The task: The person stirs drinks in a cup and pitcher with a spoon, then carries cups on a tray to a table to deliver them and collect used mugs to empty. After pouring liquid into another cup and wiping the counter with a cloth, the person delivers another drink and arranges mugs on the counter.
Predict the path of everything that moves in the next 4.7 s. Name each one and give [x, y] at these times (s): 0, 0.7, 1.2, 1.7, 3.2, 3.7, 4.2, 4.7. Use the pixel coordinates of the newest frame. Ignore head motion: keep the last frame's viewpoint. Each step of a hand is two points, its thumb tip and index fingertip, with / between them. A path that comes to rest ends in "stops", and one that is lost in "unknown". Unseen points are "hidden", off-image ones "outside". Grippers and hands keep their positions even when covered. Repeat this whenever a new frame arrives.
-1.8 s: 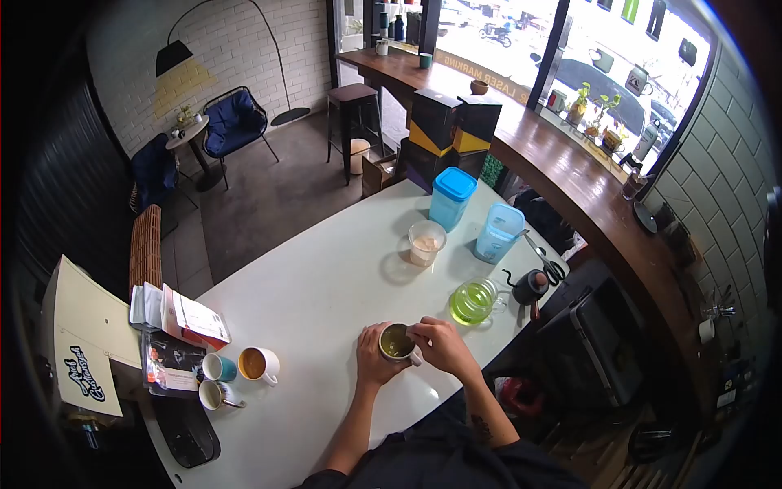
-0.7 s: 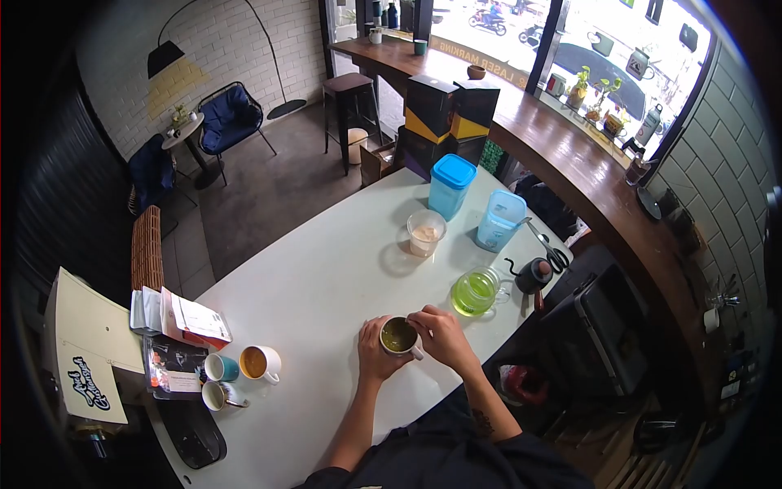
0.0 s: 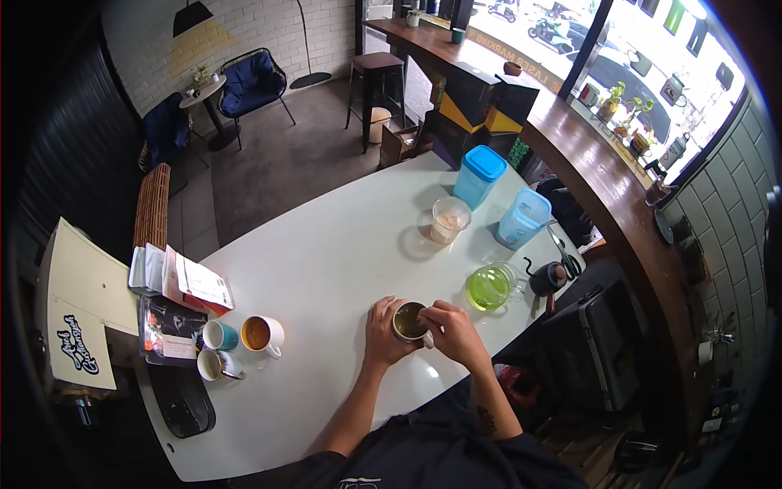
metal spoon: [418, 320] [426, 315] [420, 322] [421, 322] [425, 314] [443, 314] [525, 288] [503, 290]
right hand: [427, 321]/[422, 317] [430, 313]/[428, 309] [424, 323]/[421, 317] [429, 319]/[425, 316] [449, 312]/[445, 305] [472, 313]/[467, 308] [556, 297]/[551, 294] [518, 297]/[516, 297]

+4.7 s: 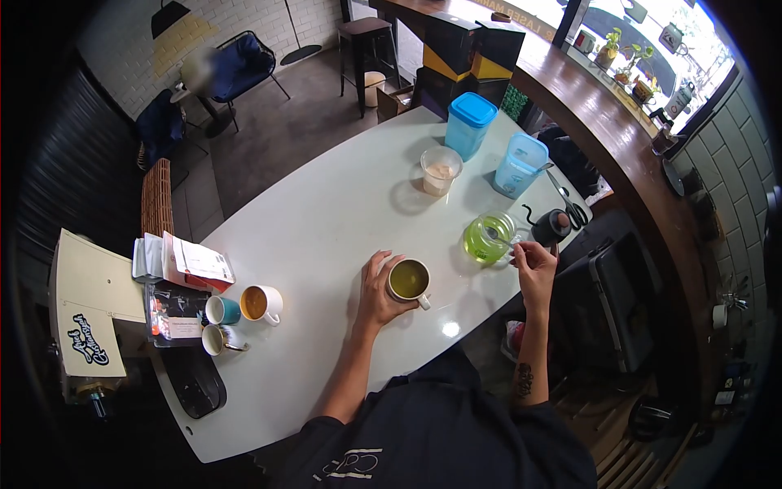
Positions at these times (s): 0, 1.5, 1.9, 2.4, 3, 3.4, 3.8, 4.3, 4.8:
round dark brown serving tray: hidden hidden hidden outside outside outside outside [441, 436] [435, 413]
left hand: [422, 301]/[400, 258] [415, 327]/[376, 307] [441, 378]/[440, 377] outside outside outside outside [423, 488]/[418, 472] [422, 471]/[418, 454]
right hand: [516, 246]/[514, 246] [516, 277]/[509, 277] [489, 336]/[482, 340] outside outside outside [469, 447]/[458, 452] [473, 347]/[466, 344] [426, 316]/[413, 310]

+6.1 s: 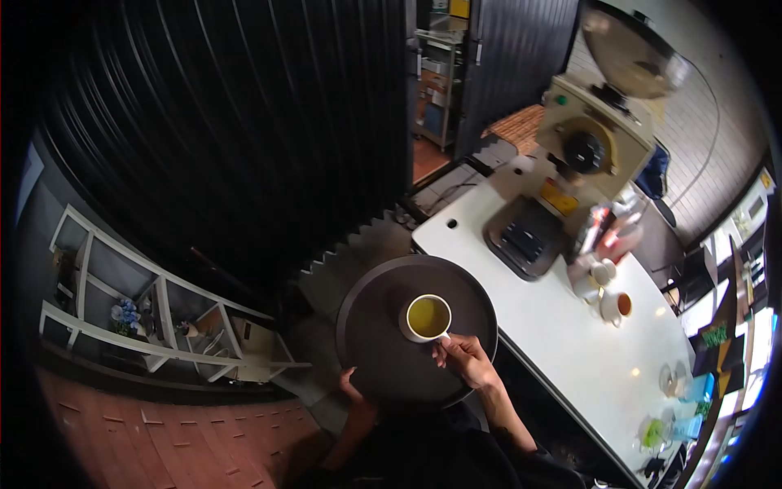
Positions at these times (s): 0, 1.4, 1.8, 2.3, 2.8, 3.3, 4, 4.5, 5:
white mug of green tea: [426, 318] [388, 149] [435, 136] [499, 108] [547, 115] [598, 123] [613, 119] [613, 112] [608, 108]
round dark brown serving tray: [415, 333] [387, 119] [438, 109] [506, 84] [554, 95] [605, 105] [619, 105] [619, 101] [612, 102]
left hand: [347, 378]/[355, 368] [348, 136]/[356, 139] [405, 112]/[412, 117] [478, 85]/[484, 92] [532, 97]/[529, 105] [584, 101]/[577, 110] [598, 102]/[595, 110] [602, 96]/[597, 102] [598, 96]/[595, 102]
right hand: [447, 338]/[439, 358] [427, 149]/[428, 154] [469, 153]/[463, 156] [528, 122]/[521, 124] [571, 124]/[565, 125] [620, 133]/[616, 134] [633, 126]/[632, 133] [630, 123]/[629, 127] [626, 115]/[624, 118]

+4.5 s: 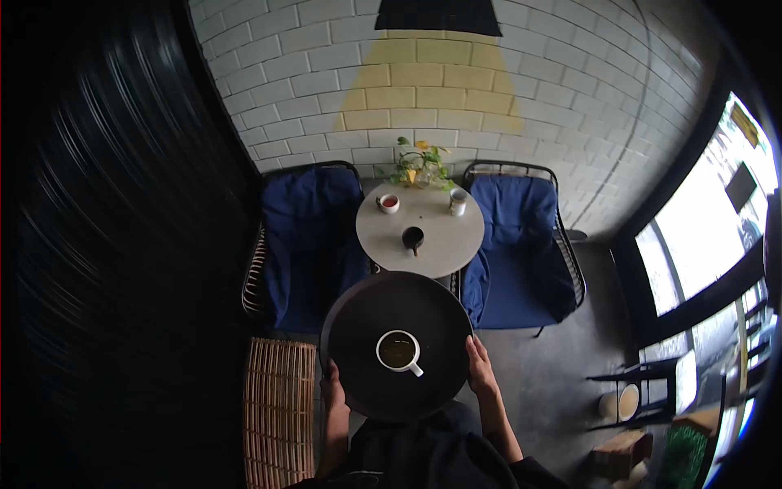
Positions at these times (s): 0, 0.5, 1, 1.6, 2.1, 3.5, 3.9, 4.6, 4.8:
white mug of green tea: [397, 351] [376, 288] [366, 246] [381, 248] [386, 251] [428, 224] [419, 241] stops
round dark brown serving tray: [397, 346] [375, 277] [367, 234] [378, 236] [381, 240] [340, 266] [347, 260] [358, 255] [357, 253]
black mug: [413, 238] [413, 238] [419, 223] [425, 207] [424, 200] stops
left hand: [331, 359]/[334, 363] [324, 300]/[332, 307] [321, 245]/[327, 256] [334, 248]/[339, 258] [339, 252]/[341, 265] [307, 280]/[312, 299] [313, 275]/[318, 293] [318, 268]/[323, 284] [317, 265]/[324, 281]
right hand: [471, 342]/[467, 335] [435, 245]/[433, 249] [411, 248]/[411, 237] [422, 216]/[423, 195] [424, 205]/[428, 187] [426, 231]/[427, 208] [416, 248]/[417, 225] [430, 214]/[429, 219] [429, 215]/[426, 221]

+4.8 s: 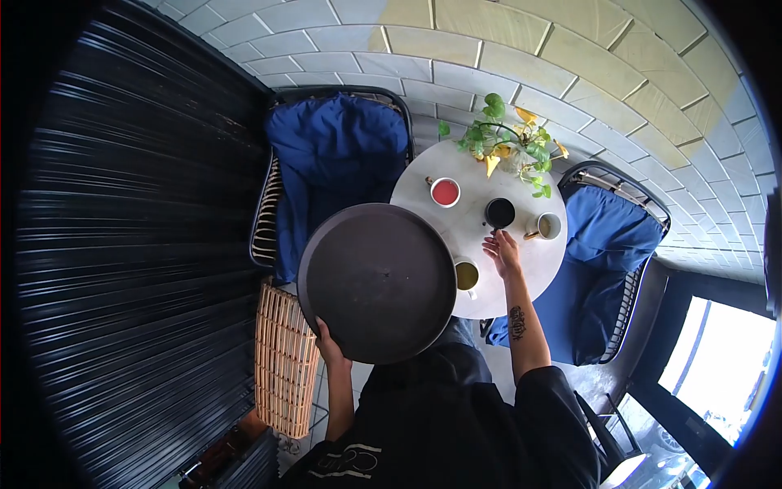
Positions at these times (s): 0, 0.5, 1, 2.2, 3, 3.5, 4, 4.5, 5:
round dark brown serving tray: [376, 284] [391, 277] [459, 309] [495, 488] [570, 477] [595, 465] [564, 457] [551, 463] [556, 462]
black mug: [499, 214] [506, 242] [521, 334] outside outside outside [591, 456] hidden hidden
left hand: [316, 318]/[328, 315] [323, 300]/[333, 297] [396, 283]/[395, 283] [508, 474]/[502, 461] [590, 464]/[580, 450] [604, 464]/[595, 453] [572, 449]/[561, 444] [556, 450]/[547, 448] [562, 449]/[554, 450]
right hand: [497, 230]/[490, 231] [510, 263]/[502, 269] [514, 349]/[502, 352] outside outside outside [582, 454]/[580, 454] [585, 450]/[579, 454] [587, 457]/[586, 458]

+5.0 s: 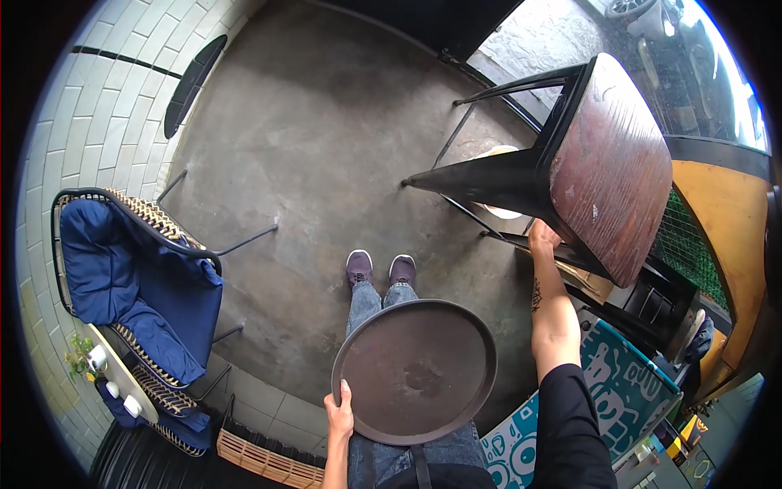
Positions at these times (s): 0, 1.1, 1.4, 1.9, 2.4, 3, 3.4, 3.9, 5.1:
round dark brown serving tray: [414, 372] [461, 403] [496, 463] outside outside outside outside outside outside
black mug: hidden [490, 435] outside outside outside outside outside outside outside
left hand: [343, 383]/[352, 384] [372, 389]/[377, 384] [477, 459]/[457, 426] outside outside outside outside outside outside
right hand: [540, 215]/[547, 212] [493, 459]/[473, 464] outside outside outside outside outside outside outside

